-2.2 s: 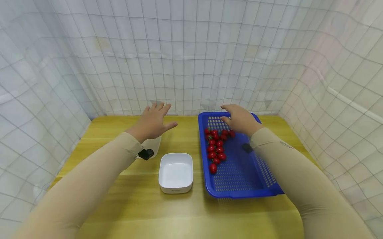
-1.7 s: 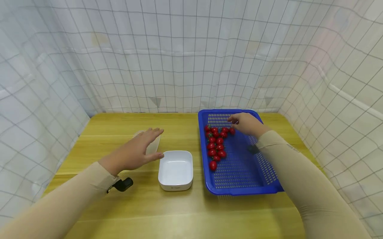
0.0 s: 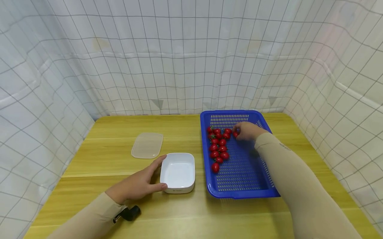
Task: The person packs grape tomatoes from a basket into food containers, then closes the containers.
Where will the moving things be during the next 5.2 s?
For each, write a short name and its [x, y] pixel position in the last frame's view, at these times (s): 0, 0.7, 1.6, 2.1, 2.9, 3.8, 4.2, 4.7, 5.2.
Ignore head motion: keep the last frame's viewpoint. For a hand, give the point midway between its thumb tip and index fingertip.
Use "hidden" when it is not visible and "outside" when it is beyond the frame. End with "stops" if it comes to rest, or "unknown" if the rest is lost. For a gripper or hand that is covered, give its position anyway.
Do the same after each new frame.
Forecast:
red grape tomato: [236, 134] [220, 122] [175, 152] [169, 178] stops
right hand: [229, 136] [213, 125] [170, 154] [205, 121] [224, 129] [222, 134] [222, 134] [224, 134] [226, 130]

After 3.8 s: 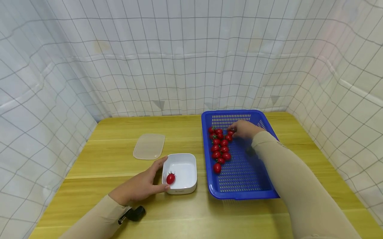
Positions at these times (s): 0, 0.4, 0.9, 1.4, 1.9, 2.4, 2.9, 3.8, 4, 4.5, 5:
red grape tomato: [230, 133] [230, 133] [231, 133] [234, 129] [232, 122] [232, 118] [210, 123] [176, 150] [175, 152] [179, 187] [179, 187]
right hand: [224, 134] [224, 134] [225, 135] [227, 130] [225, 123] [223, 120] [203, 125] [171, 153] [170, 155] [172, 144] [221, 123]

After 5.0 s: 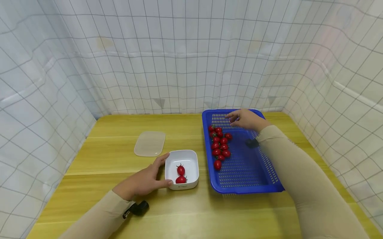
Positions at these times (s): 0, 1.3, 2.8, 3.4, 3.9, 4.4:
red grape tomato: [228, 137] [228, 137] [229, 135] [230, 121] [215, 120] [193, 136]
right hand: [221, 121] [221, 138] [223, 137] [222, 123] [206, 123] [185, 139]

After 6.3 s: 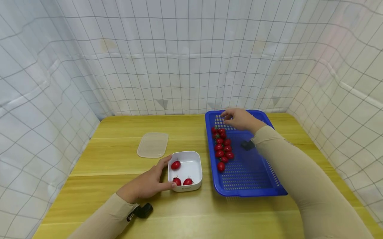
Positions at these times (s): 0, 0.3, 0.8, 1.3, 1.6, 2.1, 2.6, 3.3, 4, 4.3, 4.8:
red grape tomato: [222, 131] [222, 131] [225, 134] [226, 135] [226, 134] [226, 134] [226, 134] [226, 135] [227, 134] [227, 134] [228, 126]
right hand: [215, 120] [216, 130] [218, 134] [220, 135] [220, 135] [220, 135] [220, 135] [220, 136] [220, 136] [220, 135] [219, 128]

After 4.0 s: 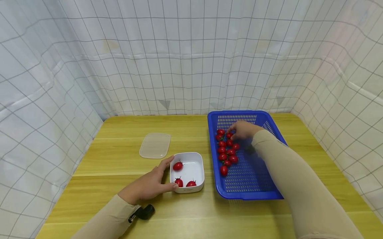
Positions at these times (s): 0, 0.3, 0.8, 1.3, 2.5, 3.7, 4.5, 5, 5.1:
red grape tomato: [230, 135] [230, 134] [230, 127] [211, 133] [197, 146] [197, 149] stops
right hand: [223, 137] [222, 136] [222, 128] [204, 136] [190, 150] [190, 151] stops

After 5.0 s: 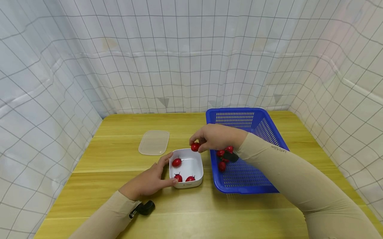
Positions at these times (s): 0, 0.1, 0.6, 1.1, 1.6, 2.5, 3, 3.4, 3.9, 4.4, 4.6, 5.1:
red grape tomato: [195, 147] [195, 147] [195, 148] [195, 148] [193, 148] [186, 172] stops
right hand: [188, 149] [188, 149] [188, 150] [188, 150] [186, 150] [195, 127] [215, 130] [214, 132] [214, 132] [215, 136] stops

